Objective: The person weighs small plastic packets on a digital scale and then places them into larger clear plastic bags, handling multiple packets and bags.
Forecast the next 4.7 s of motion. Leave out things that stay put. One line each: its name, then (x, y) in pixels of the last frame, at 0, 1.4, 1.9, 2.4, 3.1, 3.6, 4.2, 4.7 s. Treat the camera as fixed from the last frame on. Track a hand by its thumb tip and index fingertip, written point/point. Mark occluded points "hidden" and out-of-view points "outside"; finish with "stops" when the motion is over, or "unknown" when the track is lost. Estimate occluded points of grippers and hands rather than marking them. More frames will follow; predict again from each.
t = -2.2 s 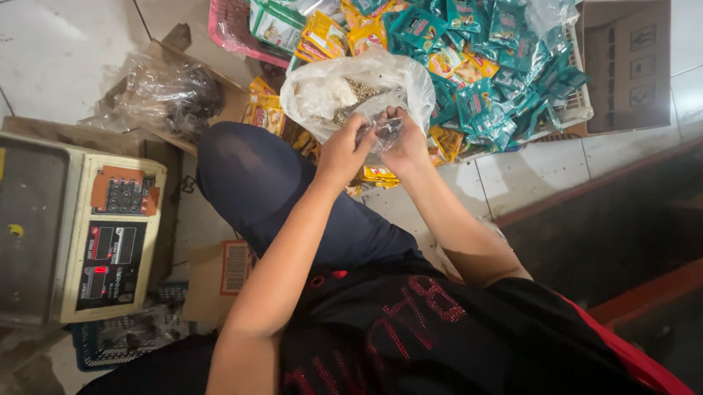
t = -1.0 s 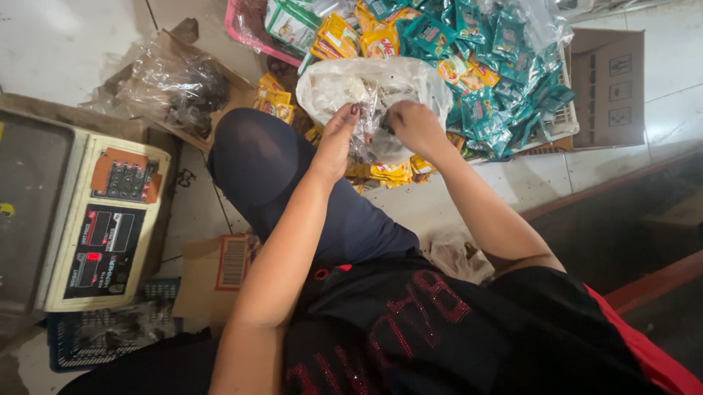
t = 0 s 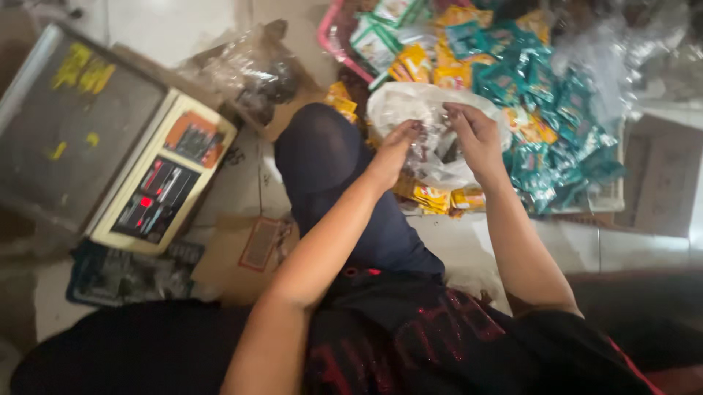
small clear packet of dark spice: (432, 137) (424, 134) (433, 139) (283, 191) (63, 153) (62, 153) (62, 153) (111, 187)
left hand: (415, 129)/(421, 124) (403, 135)/(410, 136) (415, 137)/(423, 128) (276, 200)/(270, 187) (82, 207)/(75, 200) (97, 208)/(93, 201) (103, 208)/(97, 201) (166, 194)/(105, 194)
right hand: (449, 118)/(446, 111) (462, 121)/(463, 113) (448, 134)/(447, 126) (303, 172)/(302, 161) (28, 106)/(18, 104) (163, 134)/(151, 119) (191, 154)/(165, 121) (125, 182)/(122, 179)

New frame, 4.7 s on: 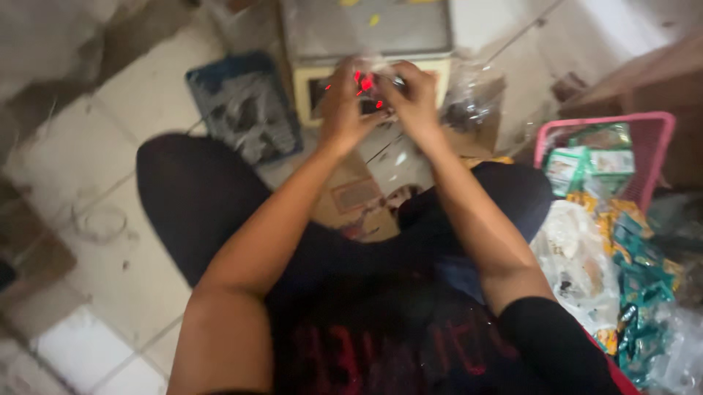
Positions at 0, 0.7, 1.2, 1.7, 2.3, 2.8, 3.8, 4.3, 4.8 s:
small clear packet of dark spice: (377, 75) (379, 159) (391, 138) (389, 131) (349, 139) (300, 162) (307, 169) (282, 178) (181, 159)
left hand: (381, 112)/(360, 72) (386, 165)/(381, 164) (387, 152)/(379, 145) (372, 131)/(365, 129) (339, 150)/(332, 143) (294, 179)/(289, 173) (309, 168)/(306, 160) (283, 174)/(277, 168) (181, 156)/(171, 145)
right hand: (384, 81)/(384, 77) (393, 161)/(381, 148) (421, 127)/(415, 135) (410, 125)/(401, 135) (373, 126)/(368, 130) (322, 139)/(316, 144) (304, 156)/(293, 152) (291, 163)/(287, 159) (199, 157)/(187, 148)

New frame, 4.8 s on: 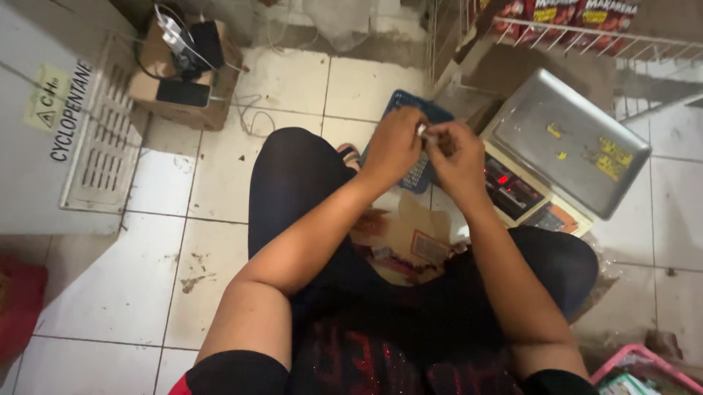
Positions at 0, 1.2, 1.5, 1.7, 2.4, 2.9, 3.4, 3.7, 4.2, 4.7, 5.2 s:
small clear packet of dark spice: (424, 134) (433, 144) (437, 150) (438, 150) (456, 159) (329, 157) (232, 201) (266, 184) (302, 185) (360, 158) (508, 105)
left hand: (417, 132)/(422, 122) (433, 141)/(428, 137) (432, 143)/(431, 136) (434, 151)/(438, 140) (447, 155)/(458, 143) (322, 145)/(318, 146) (200, 188)/(202, 179) (251, 168)/(271, 164) (288, 145)/(300, 147) (348, 135)/(353, 113) (385, 133)/(392, 128)
right hand: (428, 142)/(430, 131) (438, 155)/(441, 147) (446, 160)/(447, 145) (448, 158)/(447, 150) (455, 153)/(462, 153) (344, 174)/(342, 156) (248, 217)/(246, 208) (271, 193)/(272, 176) (315, 195)/(309, 186) (366, 175)/(373, 146) (485, 117)/(511, 98)

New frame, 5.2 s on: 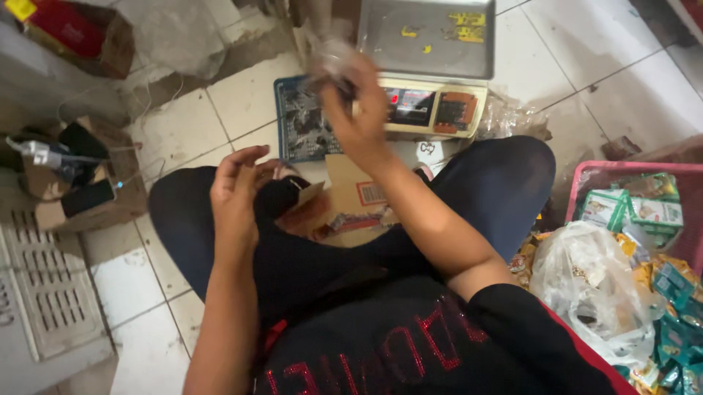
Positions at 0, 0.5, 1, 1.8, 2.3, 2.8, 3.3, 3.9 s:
small clear packet of dark spice: (333, 68) (419, 126) (595, 147) hidden hidden hidden hidden hidden
strip of yellow sachets: hidden hidden (675, 275) (675, 275) (671, 260) (678, 277) (685, 285) (697, 308)
small empty clear plastic bag: hidden hidden hidden hidden hidden hidden (698, 300) outside
left hand: (249, 160)/(256, 149) (355, 99)/(359, 91) (488, 141)/(491, 129) (445, 120)/(445, 118) (656, 214)/(676, 202) (663, 263)/(667, 259) (657, 278)/(661, 274) (663, 304)/(702, 310)
right hand: (324, 91)/(330, 62) (417, 134)/(413, 101) (597, 153)/(606, 133) (581, 159)/(591, 141) (677, 259)/(696, 264) outside (689, 316)/outside outside

